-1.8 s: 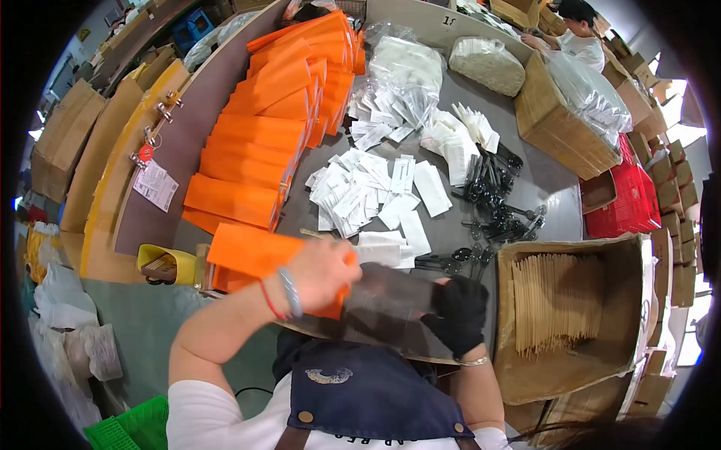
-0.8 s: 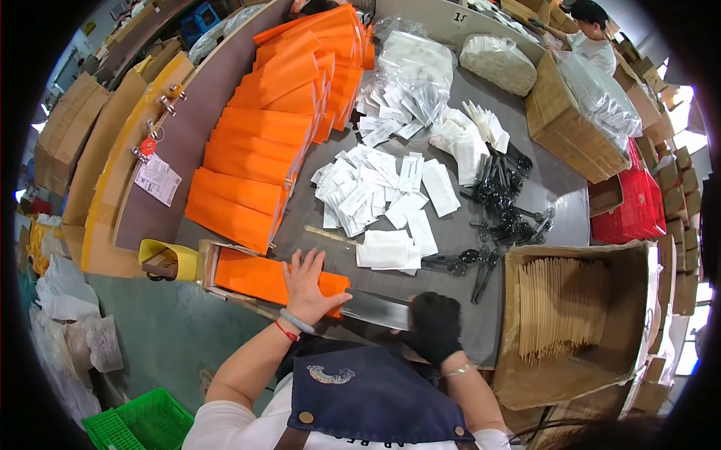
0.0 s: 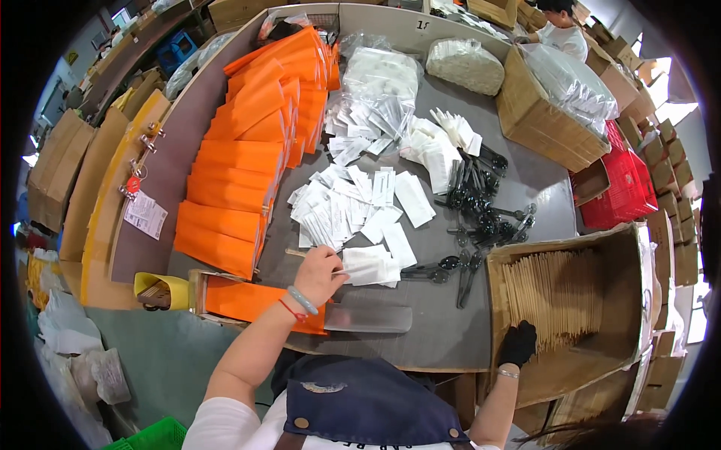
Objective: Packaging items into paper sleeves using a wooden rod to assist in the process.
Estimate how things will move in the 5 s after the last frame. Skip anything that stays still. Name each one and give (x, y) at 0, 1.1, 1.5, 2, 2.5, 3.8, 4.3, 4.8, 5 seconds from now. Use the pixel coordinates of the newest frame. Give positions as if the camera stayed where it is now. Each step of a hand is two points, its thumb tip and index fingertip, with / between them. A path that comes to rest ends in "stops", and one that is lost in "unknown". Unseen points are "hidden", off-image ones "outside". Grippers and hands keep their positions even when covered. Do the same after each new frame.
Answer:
orange paper sleeve: (265, 305) (265, 305) (265, 305) (263, 305) (275, 307) (216, 235) stops
pair of wooden chopsticks: hidden (396, 268) (363, 316) (361, 317) (362, 319) hidden hidden hidden hidden
white folded napkin: (366, 265) (359, 322) (338, 321) (338, 321) hidden hidden hidden hidden hidden
black plastic spoon: (434, 276) (397, 300) (383, 308) (361, 311) (356, 309) hidden hidden hidden hidden
left hand: (342, 273)/(335, 265) (336, 346)/(347, 327) (336, 341)/(347, 326) (321, 341)/(323, 312) (345, 332)/(349, 298) (332, 309)/(311, 273) (319, 225)/(312, 220) (322, 238)/(315, 238) (351, 277)/(344, 269)
right hand: (513, 326)/(518, 329) (427, 282)/(426, 274) (393, 317)/(395, 310) (397, 326)/(390, 312) (379, 325)/(383, 318) (343, 334)/(349, 304) (509, 323)/(521, 320) (527, 327)/(531, 325) (528, 326)/(527, 323)

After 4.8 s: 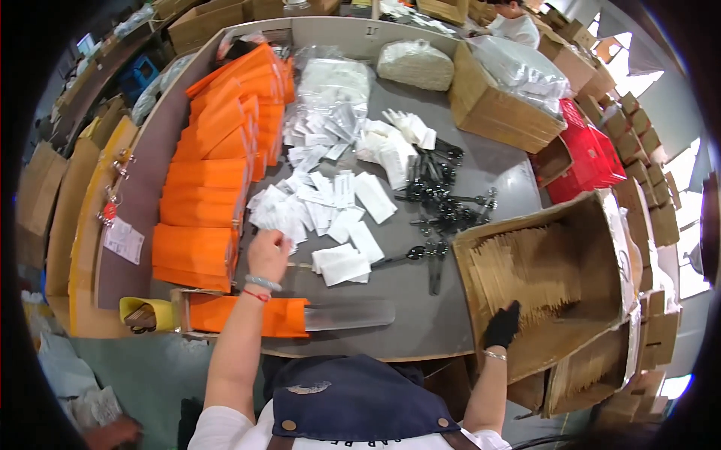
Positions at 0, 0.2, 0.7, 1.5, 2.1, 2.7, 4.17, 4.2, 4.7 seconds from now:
metal guide scoop: (348, 314) (348, 314) (348, 314) (348, 314) (348, 314) (349, 312) (362, 308) (360, 308) (338, 316)
orange paper sleeve: (248, 315) (248, 315) (248, 315) (248, 315) (242, 317) (249, 317) (183, 249) stops
pair of wooden chopsticks: hidden hidden (410, 256) (369, 274) (339, 311) (342, 321) hidden hidden hidden
white folded napkin: (345, 268) (339, 266) (332, 267) (337, 317) (321, 318) (321, 318) hidden hidden hidden
left hand: (288, 245)/(281, 247) (321, 279)/(313, 272) (321, 285)/(321, 270) (322, 322)/(321, 306) (303, 341)/(304, 314) (320, 336)/(327, 309) (276, 300)/(262, 273) (289, 311)/(271, 281) (309, 316)/(282, 285)
right hand: (503, 304)/(507, 302) (503, 302)/(501, 300) (434, 279)/(431, 267) (393, 288)/(393, 282) (374, 318)/(366, 303) (363, 321)/(363, 312) (370, 326)/(380, 301) (368, 326)/(377, 302) (322, 334)/(323, 304)

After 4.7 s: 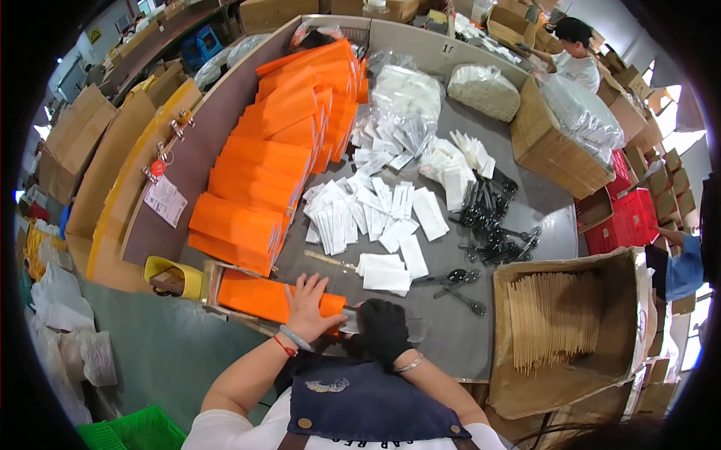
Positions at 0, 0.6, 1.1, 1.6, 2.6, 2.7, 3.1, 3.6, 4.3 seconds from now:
metal guide scoop: (372, 323) (377, 318) (377, 318) (377, 318) (377, 318) (377, 318) (377, 318) (381, 321) (399, 325)
pair of wooden chopsticks: hidden hidden hidden (502, 307) (370, 305) (348, 314) (379, 314) (367, 324) hidden
white folded napkin: (386, 279) (386, 279) (386, 279) (380, 274) (374, 321) (367, 323) (362, 322) hidden hidden
small white paper packet: hidden hidden (341, 257) (375, 272) (371, 322) (369, 322) (362, 323) hidden hidden
black plastic spoon: (464, 300) (464, 300) (464, 300) (464, 300) (380, 309) (371, 310) (370, 312) (368, 314) hidden
left hand: (343, 317)/(324, 281) (318, 229)/(308, 228) (333, 269)/(327, 268) (368, 285)/(369, 269) (347, 344)/(358, 328) (348, 347)/(360, 329) (336, 342)/(346, 318) (349, 339)/(357, 308) (343, 325)/(356, 318)
right hand: (353, 337)/(362, 308) (503, 340)/(512, 340) (512, 338)/(522, 334) (498, 330)/(504, 327) (398, 316)/(400, 308) (382, 319)/(387, 311) (413, 327)/(410, 313) (389, 333)/(386, 326) (388, 339)/(398, 315)

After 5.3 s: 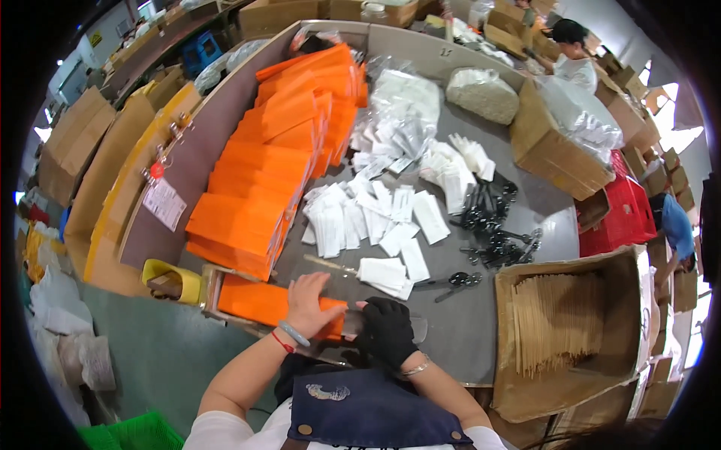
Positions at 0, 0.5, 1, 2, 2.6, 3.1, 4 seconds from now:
pair of wooden chopsticks: hidden hidden hidden (421, 261) (428, 264) (472, 283) (359, 342)
white folded napkin: (382, 272) (382, 272) (382, 272) (380, 278) (375, 287) (375, 326) (365, 327)
small white paper packet: hidden (319, 249) (336, 265) hidden hidden (374, 328) hidden
black plastic spoon: hidden hidden hidden hidden hidden (433, 288) (372, 321)
left hand: (342, 307)/(326, 275) (310, 255)/(311, 240) (330, 274)/(326, 270) (353, 281)/(356, 267) (358, 302)/(356, 289) (353, 350)/(362, 332) (347, 359)/(358, 339)
right hand: (354, 336)/(363, 306) (500, 335)/(509, 336) (508, 332)/(517, 327) (441, 284)/(443, 276) (448, 287)/(448, 281) (444, 298)/(447, 292) (389, 341)/(391, 333)

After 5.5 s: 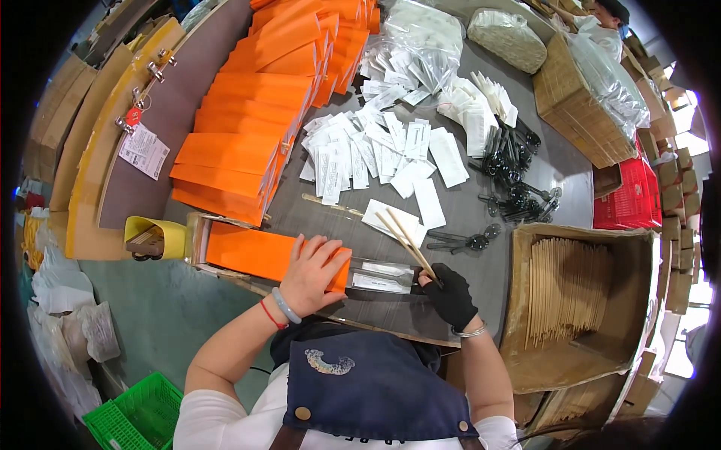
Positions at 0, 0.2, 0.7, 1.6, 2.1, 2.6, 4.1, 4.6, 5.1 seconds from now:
metal guide scoop: (382, 276) (382, 276) (382, 276) (392, 278) (417, 277) (430, 275) (371, 268) (376, 282) (376, 282)
orange paper sleeve: (276, 256) (275, 257) (277, 256) (287, 259) (283, 266) (239, 197) (222, 169) stops
pair of wooden chopsticks: (408, 243) (393, 274) (385, 284) (381, 285) hidden hidden hidden hidden hidden
left hand: (340, 297)/(349, 254) (339, 297)/(348, 254) (340, 297)/(349, 254) (358, 294)/(371, 259) (366, 290)/(379, 265) (298, 222)/(302, 213) (344, 276)/(325, 231) (342, 182)/(335, 156) (329, 202)/(323, 181)
right hand: (424, 280)/(422, 274) (427, 287)/(424, 271) (424, 290)/(417, 277) (401, 292)/(404, 285) (370, 285)/(380, 266) (412, 289)/(431, 270) (346, 286)/(353, 258) (515, 301)/(525, 301) (519, 300)/(524, 300)

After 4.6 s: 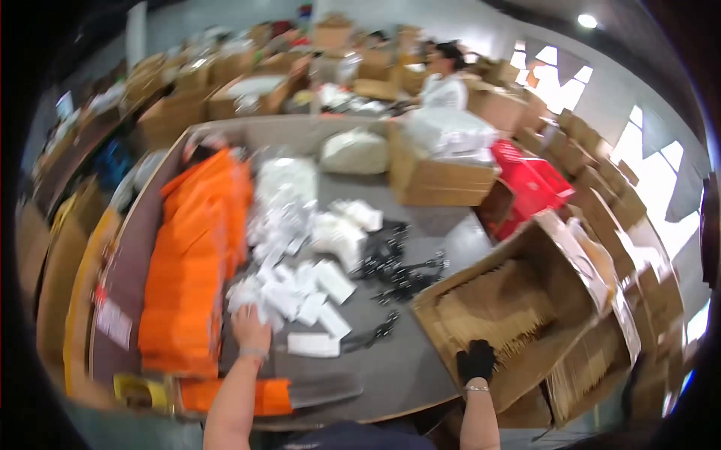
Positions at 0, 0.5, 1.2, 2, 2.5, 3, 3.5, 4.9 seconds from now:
metal guide scoop: (324, 390) (324, 390) (324, 390) (324, 390) (324, 390) (329, 388) (341, 383) (328, 387)
orange paper sleeve: (234, 396) (234, 396) (234, 396) (234, 396) (234, 396) (242, 393) (249, 390) hidden
pair of wooden chopsticks: hidden hidden (403, 313) (365, 338) (315, 383) (318, 396) hidden hidden
white folded napkin: (311, 343) (311, 343) (311, 343) (320, 370) (321, 395) hidden hidden hidden
black plastic spoon: hidden hidden (371, 334) (379, 341) (346, 365) (315, 387) hidden hidden
left hand: (270, 326)/(257, 308) (267, 345)/(256, 330) (267, 345)/(262, 343) (311, 376)/(302, 369) (306, 422)/(306, 396) (303, 412)/(295, 380) (312, 404)/(317, 377) (271, 339)/(257, 326)
right hand: (459, 351)/(470, 346) (463, 349)/(469, 346) (416, 337)/(420, 329) (383, 346)/(383, 340) (338, 390)/(338, 380) (342, 396)/(330, 386) (332, 401)/(337, 379) (369, 373)/(377, 353)

